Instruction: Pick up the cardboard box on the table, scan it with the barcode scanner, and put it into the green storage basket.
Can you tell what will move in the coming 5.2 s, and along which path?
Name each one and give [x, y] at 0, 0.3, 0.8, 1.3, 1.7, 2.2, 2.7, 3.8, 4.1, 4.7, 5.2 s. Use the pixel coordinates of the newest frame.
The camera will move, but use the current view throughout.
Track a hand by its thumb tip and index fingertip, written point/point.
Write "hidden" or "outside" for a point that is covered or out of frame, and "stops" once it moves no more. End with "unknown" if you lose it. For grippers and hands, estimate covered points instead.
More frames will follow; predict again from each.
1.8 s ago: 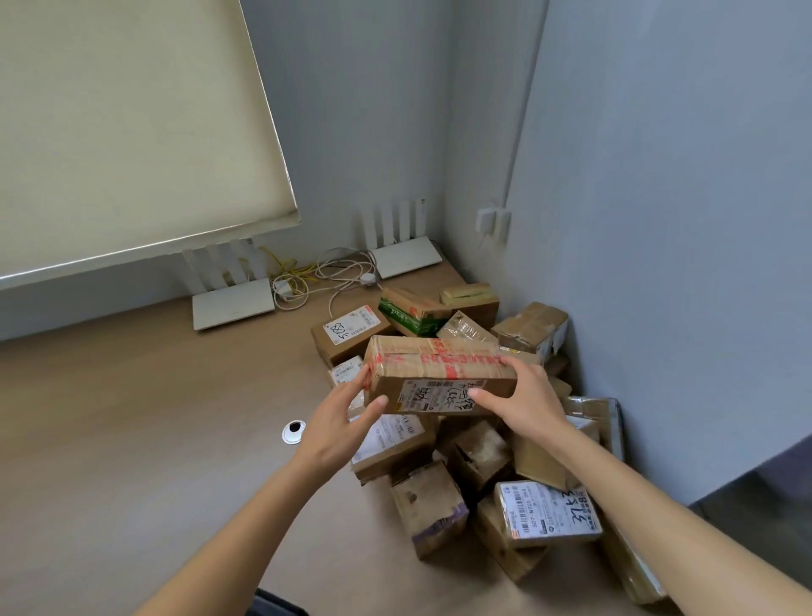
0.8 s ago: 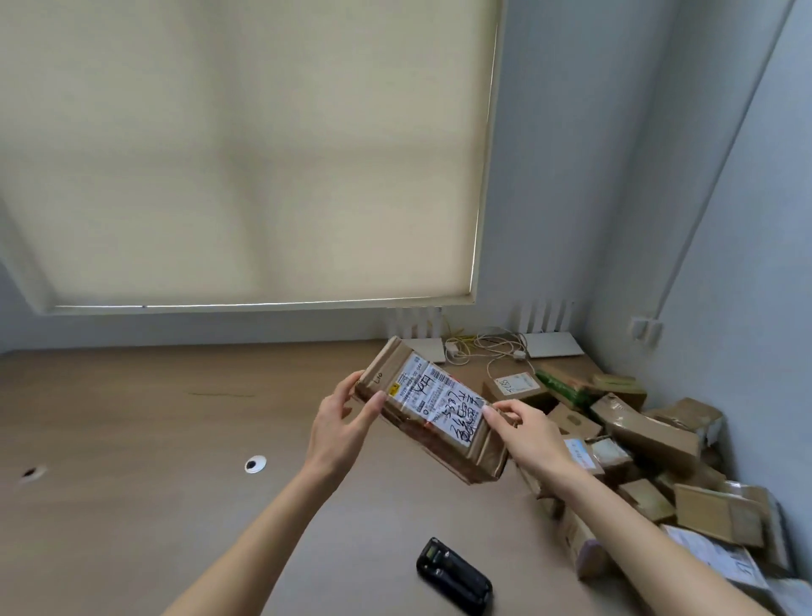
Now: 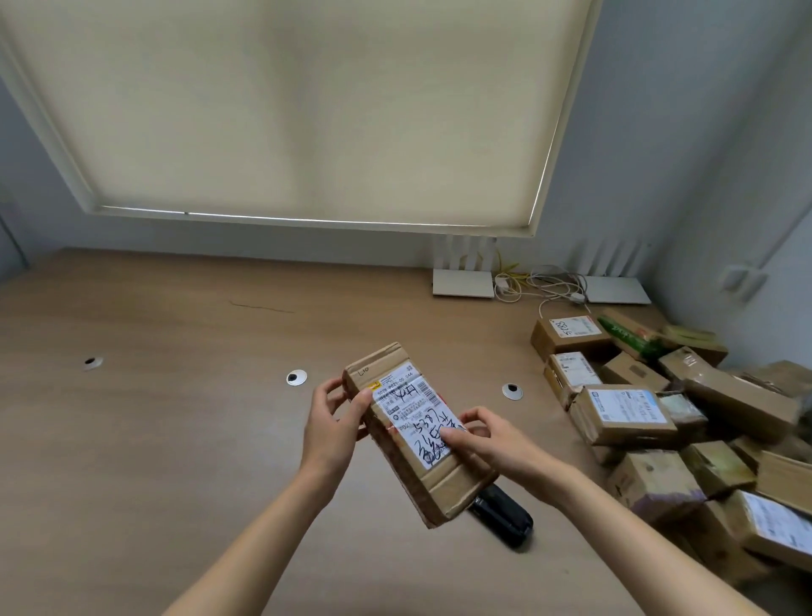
long cardboard box with red-printed tape: [417, 432] [423, 454] [432, 498] [424, 512] [428, 509] [410, 467] [328, 402] [134, 428] outside hidden hidden
black handheld barcode scanner: [502, 516] [502, 516] [502, 516] [478, 498] [479, 497] [495, 452] [474, 396] [354, 379] outside hidden hidden
left hand: [368, 390]/[352, 381] [400, 431]/[376, 400] [418, 495]/[398, 458] [412, 505]/[397, 471] [414, 502]/[400, 469] [398, 457]/[382, 421] [318, 381]/[292, 340] [145, 400]/[115, 353] outside unknown
right hand: [438, 430]/[449, 426] [436, 464]/[443, 437] [455, 490]/[454, 485] [462, 514]/[478, 467] [470, 514]/[484, 470] [485, 476]/[491, 430] [474, 423]/[457, 363] [325, 407]/[326, 341] outside unknown

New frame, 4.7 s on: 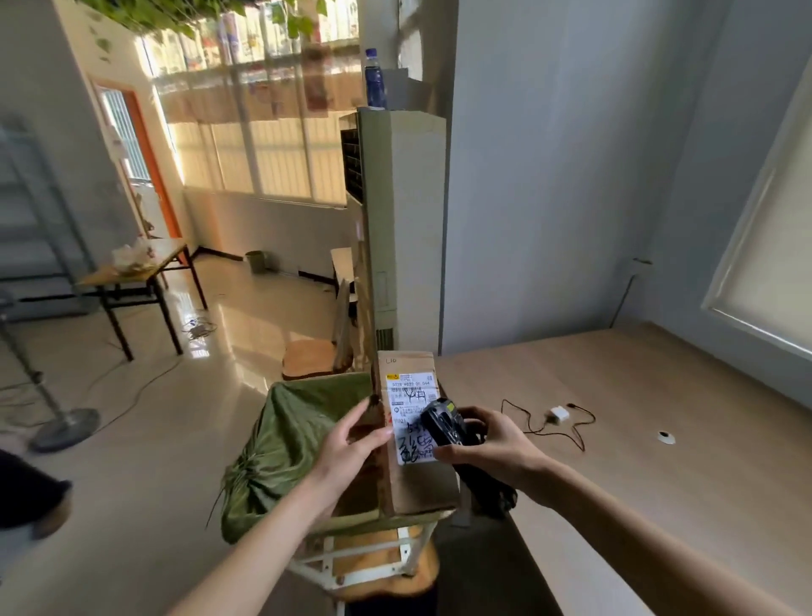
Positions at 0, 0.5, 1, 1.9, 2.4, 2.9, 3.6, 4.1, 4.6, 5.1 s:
long cardboard box with red-printed tape: [414, 434] [338, 439] [337, 478] [336, 495] stops
black handheld barcode scanner: [467, 453] [386, 411] [385, 419] [466, 374] outside hidden hidden hidden hidden hidden
left hand: [394, 431]/[373, 395] [326, 419]/[310, 402] [324, 437]/[307, 428] [419, 358]/[413, 340] outside unknown
right hand: [439, 458]/[452, 419] [366, 423]/[377, 399] [369, 431]/[379, 412] [456, 388]/[472, 367] outside unknown

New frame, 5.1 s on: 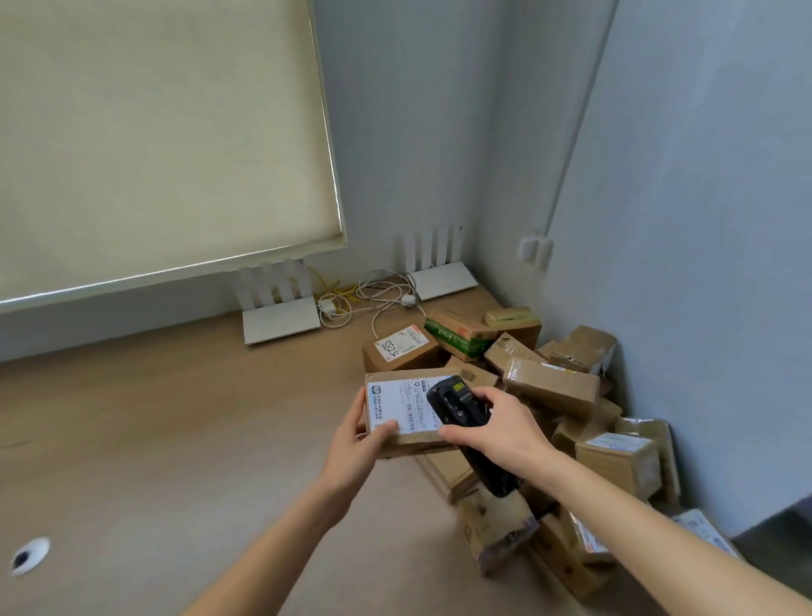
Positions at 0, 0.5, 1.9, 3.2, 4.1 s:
black handheld barcode scanner: [469, 432] [302, 540] outside hidden hidden
cardboard box with white and blue label: [411, 410] [185, 491] hidden hidden hidden
left hand: [394, 422]/[378, 383] [113, 519]/[116, 456] unknown
right hand: [436, 428]/[463, 386] [206, 560]/[302, 438] unknown

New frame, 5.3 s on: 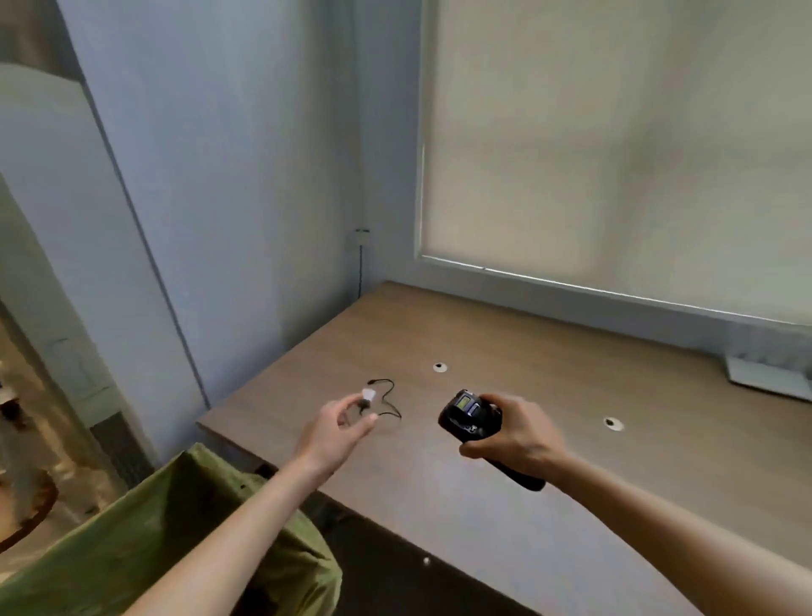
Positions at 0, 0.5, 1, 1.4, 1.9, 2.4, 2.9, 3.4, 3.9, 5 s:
black handheld barcode scanner: [486, 434] outside hidden outside outside outside outside outside outside outside
left hand: [378, 414]/[365, 395] outside outside outside outside outside outside outside outside outside
right hand: [462, 455]/[469, 415] outside unknown

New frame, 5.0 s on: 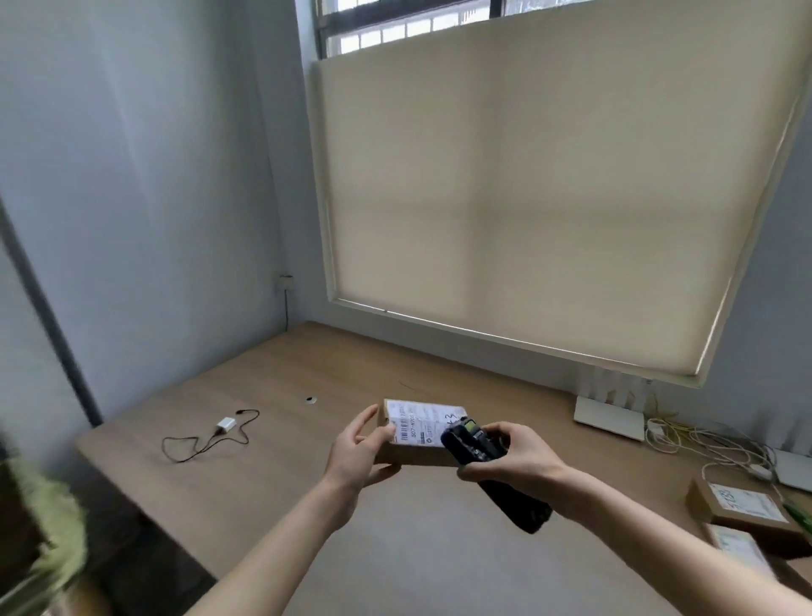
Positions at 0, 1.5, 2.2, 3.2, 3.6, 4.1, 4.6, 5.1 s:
black handheld barcode scanner: [492, 471] outside outside outside outside outside outside outside
small flat cardboard box marked 3753: [421, 432] outside outside hidden hidden hidden hidden hidden
left hand: [392, 430]/[381, 408] outside outside [438, 524]/[450, 480] outside outside outside outside
right hand: [462, 482]/[472, 446] outside outside outside/[568, 594] outside outside outside outside

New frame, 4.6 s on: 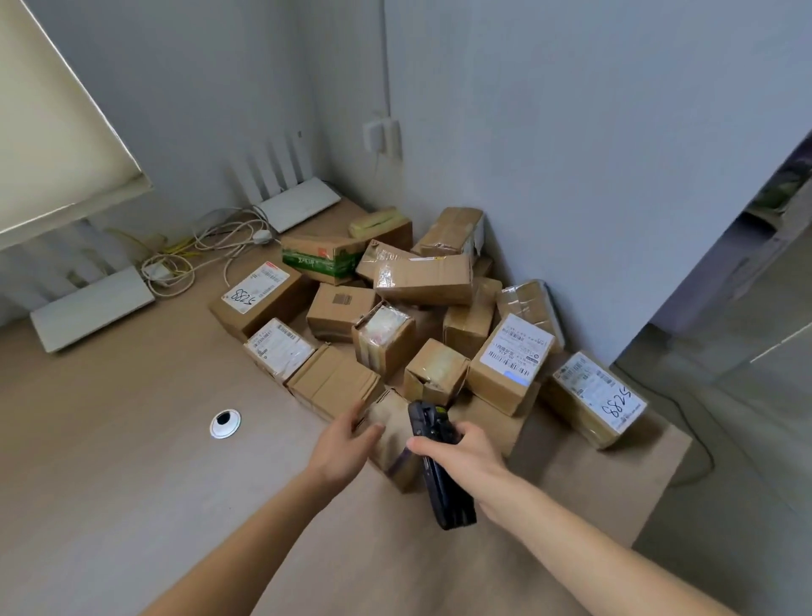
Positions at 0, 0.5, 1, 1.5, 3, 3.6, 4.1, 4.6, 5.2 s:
black handheld barcode scanner: [440, 464] [444, 459] [424, 548] hidden hidden hidden hidden hidden hidden
worn cardboard box with purple tape: [392, 437] [390, 444] [322, 498] hidden hidden hidden hidden hidden hidden
left hand: [382, 420]/[365, 397] [355, 418]/[353, 439] [274, 542]/[272, 497] unknown
right hand: [405, 442]/[440, 428] [407, 435]/[439, 404] [346, 545]/[400, 432] unknown

